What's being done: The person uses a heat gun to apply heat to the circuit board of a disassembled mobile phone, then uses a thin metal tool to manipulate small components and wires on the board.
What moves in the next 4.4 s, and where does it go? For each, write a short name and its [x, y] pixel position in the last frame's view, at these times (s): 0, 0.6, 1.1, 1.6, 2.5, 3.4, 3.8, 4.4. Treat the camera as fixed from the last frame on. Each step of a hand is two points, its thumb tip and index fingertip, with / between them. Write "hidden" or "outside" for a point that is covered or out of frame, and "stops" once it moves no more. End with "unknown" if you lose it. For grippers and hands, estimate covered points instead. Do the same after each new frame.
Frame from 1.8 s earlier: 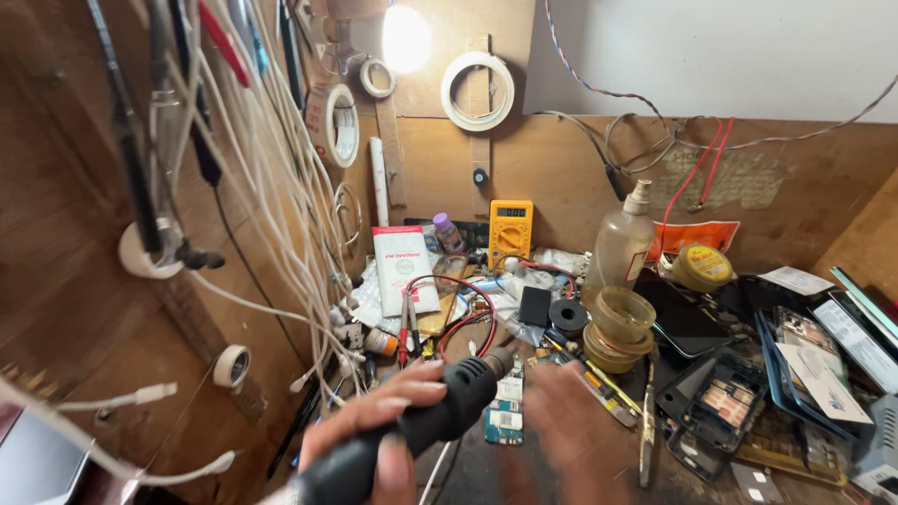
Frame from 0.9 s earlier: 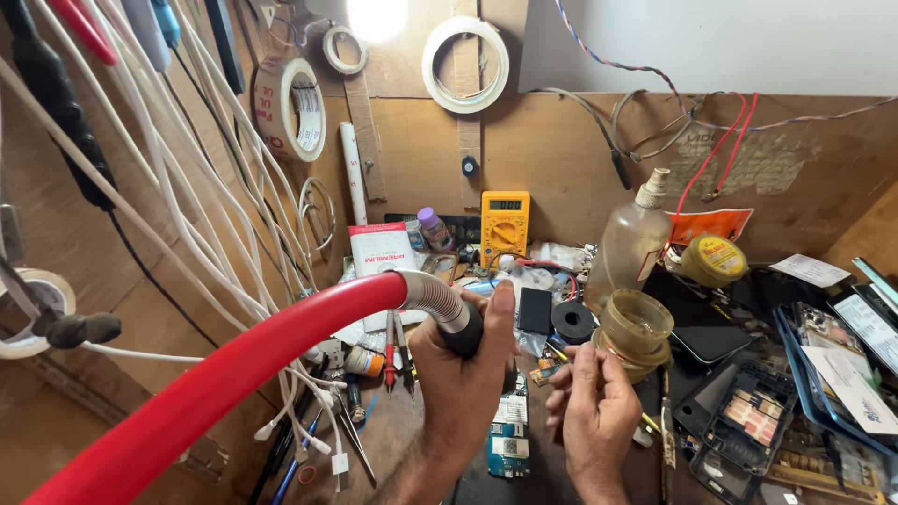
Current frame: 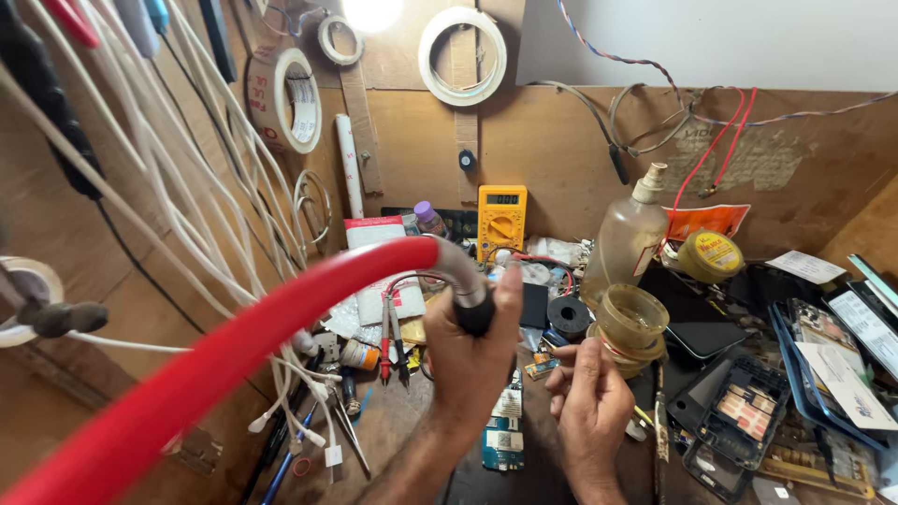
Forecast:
heat gun with red hose: [476, 314] [472, 315] [464, 303] [462, 298] [478, 291] [470, 292] [474, 287] [480, 288]
left hand: [513, 278]/[508, 317] [510, 277]/[503, 325] [501, 265]/[494, 313] [497, 265]/[498, 303] [514, 260]/[510, 302] [509, 264]/[507, 298] [510, 259]/[505, 293] [518, 256]/[512, 295]
right hand: [592, 345]/[558, 356] [583, 340]/[561, 386] stops

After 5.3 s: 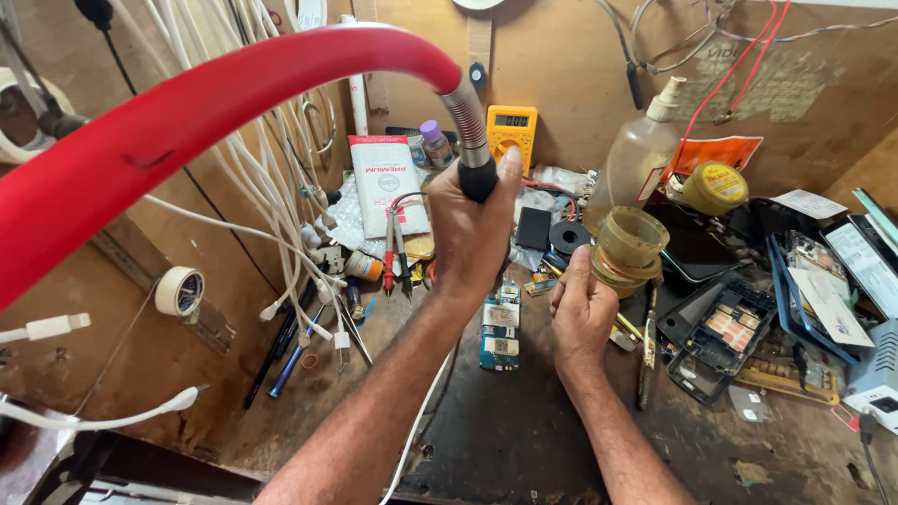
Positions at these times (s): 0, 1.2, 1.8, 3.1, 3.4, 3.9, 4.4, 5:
heat gun with red hose: [478, 182] [475, 187] [474, 185] [478, 185] [479, 184] [483, 184] [478, 186] [449, 169]
left hand: [516, 153]/[513, 189] [515, 159]/[513, 193] [517, 156]/[512, 196] [518, 158]/[511, 193] [520, 160]/[514, 194] [524, 158]/[517, 195] [522, 156]/[513, 194] [513, 125]/[498, 174]
right hand: [586, 251]/[559, 298] [587, 256]/[560, 306] [680, 335]/[650, 370] [573, 342]/[594, 365] [548, 361]/[584, 393] [553, 361]/[591, 399] [563, 356]/[599, 392] [428, 381]/[444, 383]

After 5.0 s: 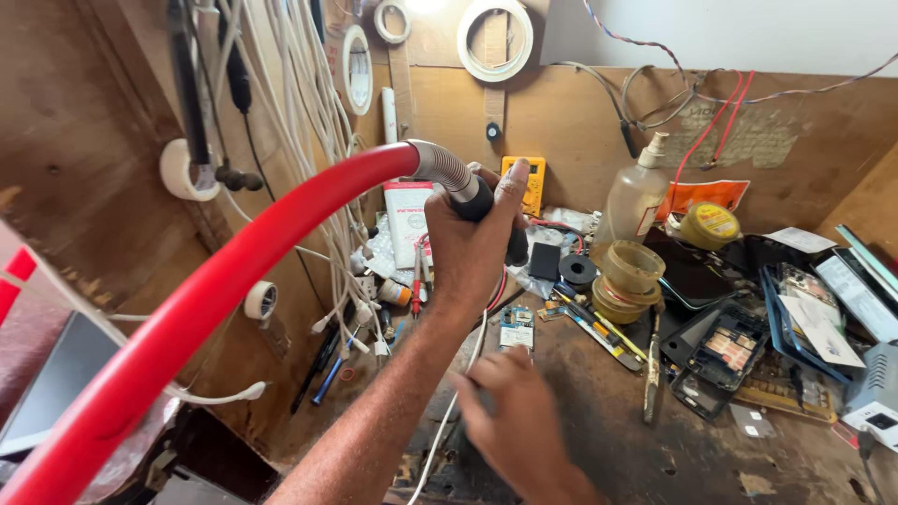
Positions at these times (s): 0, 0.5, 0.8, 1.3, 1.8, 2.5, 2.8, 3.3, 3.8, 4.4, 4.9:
heat gun with red hose: [477, 205] [458, 207] [449, 207] [448, 198] [470, 206] [489, 218] [497, 221] [503, 219] [494, 222] [487, 221] [497, 215]
thin metal tweezers: hidden hidden hidden [549, 331] [619, 333] [581, 338] [565, 333] [564, 339] stops
left hand: [525, 173]/[514, 209] [501, 176]/[493, 214] [493, 174]/[485, 211] [493, 167]/[485, 203] [511, 176]/[505, 205] [528, 194]/[518, 229] [533, 199]/[526, 230] [540, 196]/[537, 229] [529, 199]/[528, 229] [522, 201]/[520, 234] [533, 193]/[530, 223]
right hand: [455, 384]/[469, 386] [382, 362]/[399, 354] [389, 353]/[402, 348] [574, 343]/[580, 347] [623, 349]/[596, 350] [575, 334]/[580, 332] [566, 340]/[571, 331] [559, 347]/[567, 342] stops

